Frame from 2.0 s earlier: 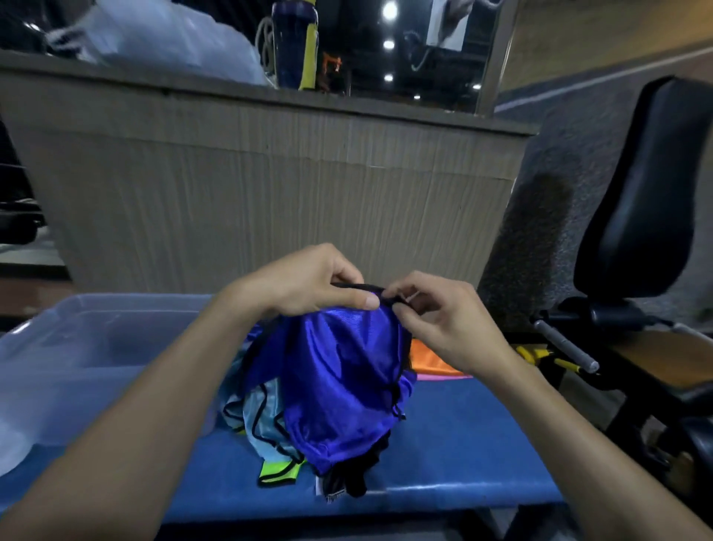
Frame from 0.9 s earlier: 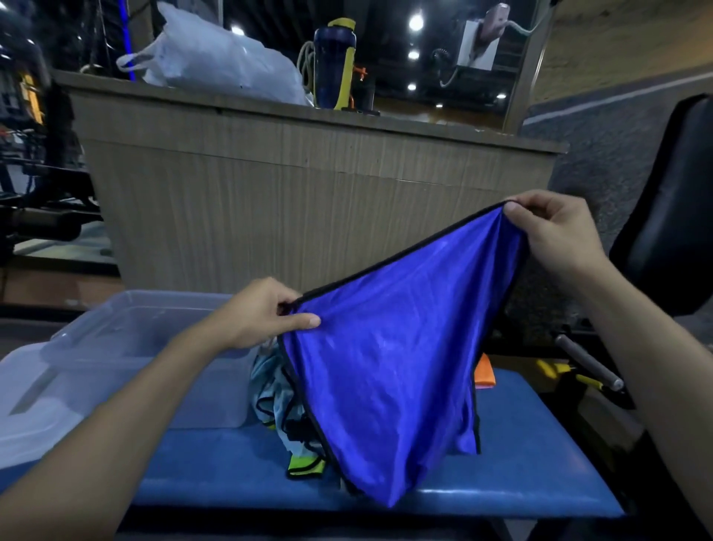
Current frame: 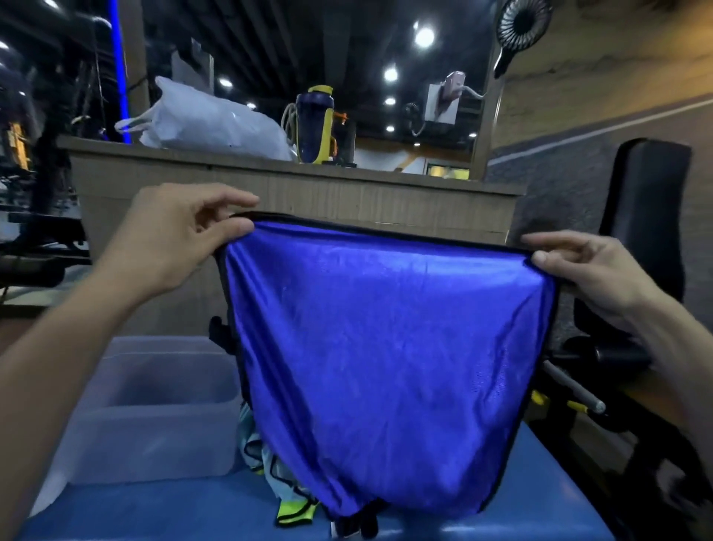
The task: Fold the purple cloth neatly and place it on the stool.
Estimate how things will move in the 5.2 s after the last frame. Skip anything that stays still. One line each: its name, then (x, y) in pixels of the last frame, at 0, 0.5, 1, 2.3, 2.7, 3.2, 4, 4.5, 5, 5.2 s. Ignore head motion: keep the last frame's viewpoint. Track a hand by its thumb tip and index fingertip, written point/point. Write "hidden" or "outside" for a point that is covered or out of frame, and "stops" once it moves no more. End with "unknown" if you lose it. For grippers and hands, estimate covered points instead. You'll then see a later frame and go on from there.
purple satin cloth with black trim: (388, 368) (379, 369) (381, 423) (440, 417) (459, 421) (376, 423) (457, 474) (525, 491) (501, 407) (393, 435)
left hand: (252, 226)/(261, 204) (237, 234)/(249, 236) (381, 299)/(386, 306) (389, 340)/(388, 307) (397, 365)/(370, 366) (443, 256)/(419, 274) (431, 314)/(414, 311) (576, 376)/(556, 391) (403, 326)/(410, 332) (325, 367)/(323, 360)
right hand: (548, 255)/(525, 239) (548, 268)/(536, 275) (396, 292)/(401, 297) (452, 293)/(440, 296) (479, 283)/(468, 283) (500, 317)/(490, 311) (521, 336)/(515, 331) (609, 389)/(595, 378) (437, 300)/(435, 298) (354, 343)/(349, 342)

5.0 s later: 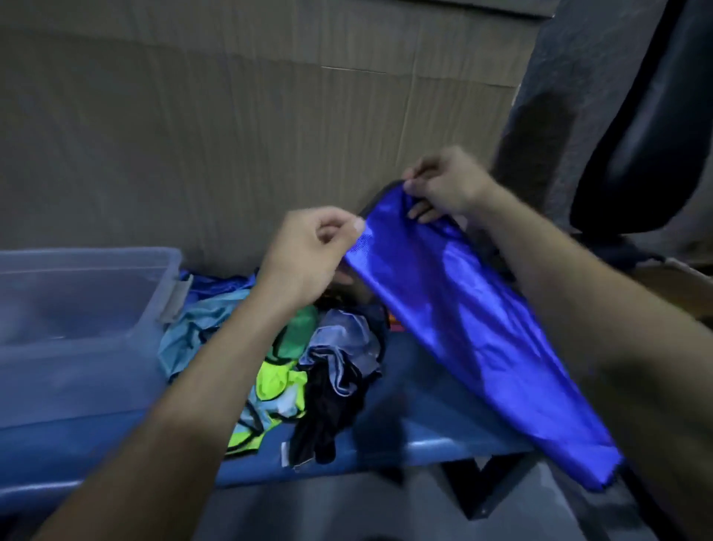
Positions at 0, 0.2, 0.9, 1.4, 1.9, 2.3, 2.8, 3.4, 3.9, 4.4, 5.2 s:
purple satin cloth with black trim: (485, 329) (349, 358) (355, 371) (340, 358) (339, 359) (340, 361) (344, 361) (334, 359) (335, 360) (337, 360) (443, 392)
left hand: (357, 225)/(365, 234) (256, 284)/(255, 275) (304, 335)/(302, 321) (436, 407)/(437, 395) (438, 405)/(440, 388) (447, 417)/(453, 403) (456, 461)/(471, 457) (452, 416)/(455, 392) (432, 412)/(438, 379) (445, 403)/(441, 364) (526, 419)/(524, 390)
right hand: (411, 189)/(409, 186) (304, 250)/(296, 250) (394, 320)/(386, 313) (524, 375)/(533, 393) (511, 368)/(524, 385) (503, 376)/(523, 398) (518, 363)/(531, 368) (514, 382)/(534, 395) (534, 365)/(535, 379) (528, 359)/(537, 377) (636, 353)/(633, 366)

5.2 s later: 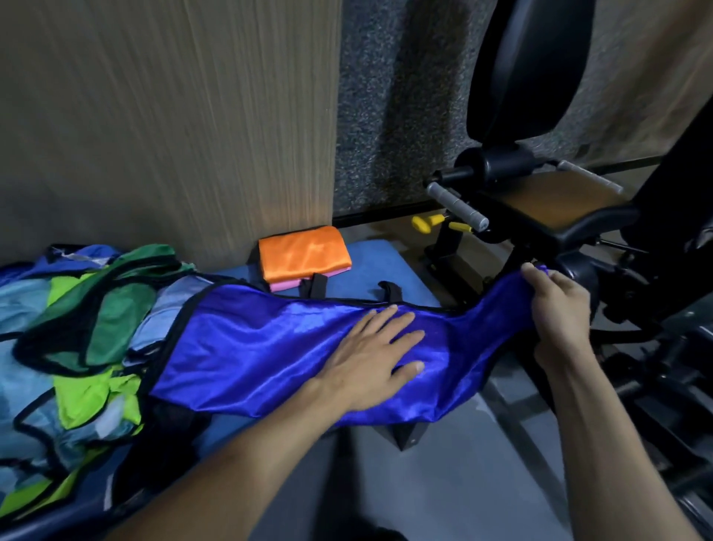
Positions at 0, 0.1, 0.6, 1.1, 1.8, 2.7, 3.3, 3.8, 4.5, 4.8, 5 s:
purple satin cloth with black trim: (329, 351) (365, 367) (334, 364) (289, 365) (289, 362) (279, 341) (289, 356) (298, 347) (369, 356) (365, 360) (374, 358)
left hand: (420, 361)/(420, 326) (390, 350)/(387, 328) (292, 337)/(293, 315) (189, 297)/(207, 289) (217, 292)/(199, 275) (297, 403)/(298, 390) (318, 381)/(316, 331) (327, 354)/(314, 307) (368, 363)/(364, 317) (333, 341)/(335, 343) (371, 339)/(373, 319)
right hand: (524, 263)/(521, 279) (518, 255)/(515, 269) (441, 215)/(442, 242) (224, 293)/(235, 277) (249, 302)/(234, 289) (309, 430)/(321, 403) (353, 326)/(373, 345) (344, 312)/(357, 323) (402, 300)/(406, 297) (403, 294)/(398, 294) (430, 295)/(424, 309)

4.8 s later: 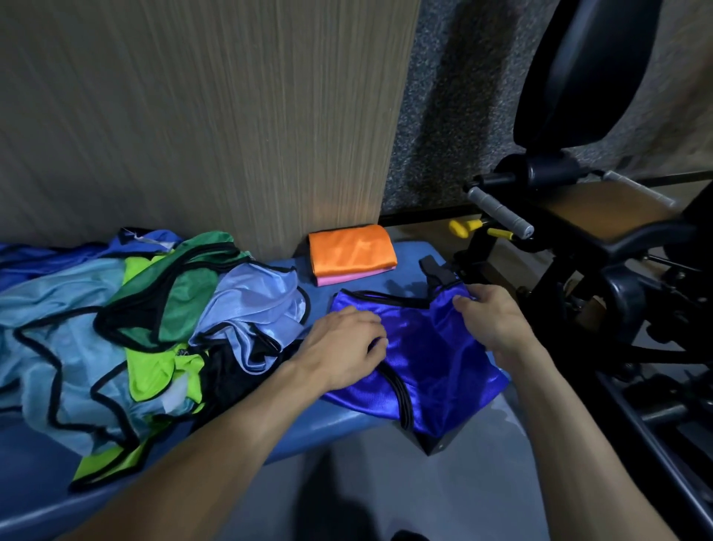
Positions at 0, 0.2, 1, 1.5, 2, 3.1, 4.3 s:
purple satin cloth with black trim: (414, 359) (424, 358) (424, 359) (372, 355) (366, 351) (371, 339) (345, 333)
left hand: (386, 338)/(384, 339) (424, 338)/(423, 319) (456, 393)/(449, 322) (342, 336)/(339, 340) (350, 307)/(341, 317) (361, 429)/(372, 367) (323, 290)/(301, 280)
right hand: (457, 296)/(449, 296) (484, 298)/(477, 312) (483, 328)/(470, 318) (378, 304)/(376, 277) (352, 330)/(338, 304) (403, 400)/(391, 385) (375, 370)/(378, 345)

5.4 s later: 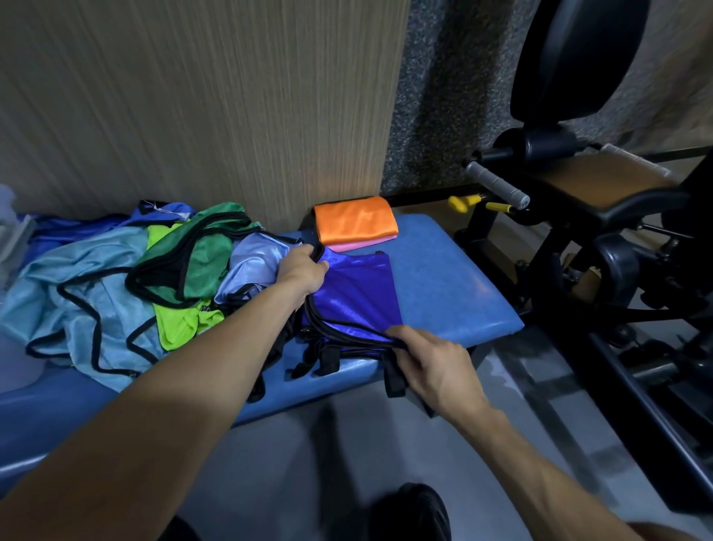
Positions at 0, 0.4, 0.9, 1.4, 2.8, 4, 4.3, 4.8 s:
left hand: (325, 259)/(307, 245) (359, 329)/(362, 308) (369, 365)/(387, 323) (366, 358)/(383, 331) (316, 390)/(298, 354) (329, 375)/(325, 368) (322, 339)/(325, 341) (325, 318)/(324, 310)
right hand: (400, 349)/(387, 333) (399, 354)/(389, 343) (410, 400)/(393, 358) (389, 364)/(390, 352) (378, 327)/(379, 332) (353, 362)/(350, 322) (355, 362)/(340, 328) (378, 373)/(364, 322)

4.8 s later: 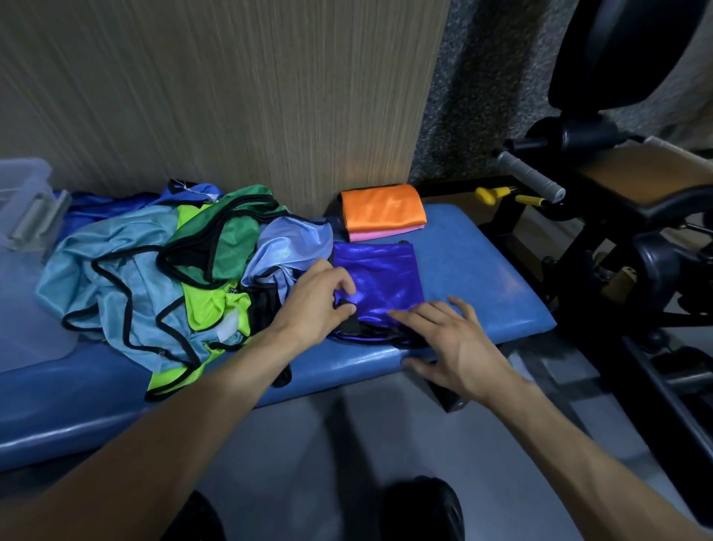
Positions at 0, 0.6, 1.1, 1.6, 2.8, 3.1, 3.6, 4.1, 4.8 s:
purple satin cloth with black trim: (377, 288) (375, 285) (395, 313) (398, 304) (388, 305) (387, 302) (388, 304) (390, 305) (388, 288)
left hand: (351, 306)/(350, 298) (344, 325)/(345, 305) (366, 290)/(332, 317) (367, 271)/(339, 306) (349, 263)/(339, 281) (344, 264)/(339, 284) (328, 278)/(330, 290) (376, 298)/(368, 268) (369, 268)/(357, 289)
right hand: (404, 364)/(391, 312) (413, 323)/(408, 300) (435, 302)/(435, 298) (440, 275)/(440, 278) (426, 269)/(438, 281) (420, 262)/(444, 276) (416, 267)/(432, 286) (414, 263)/(431, 271) (405, 233)/(414, 236)

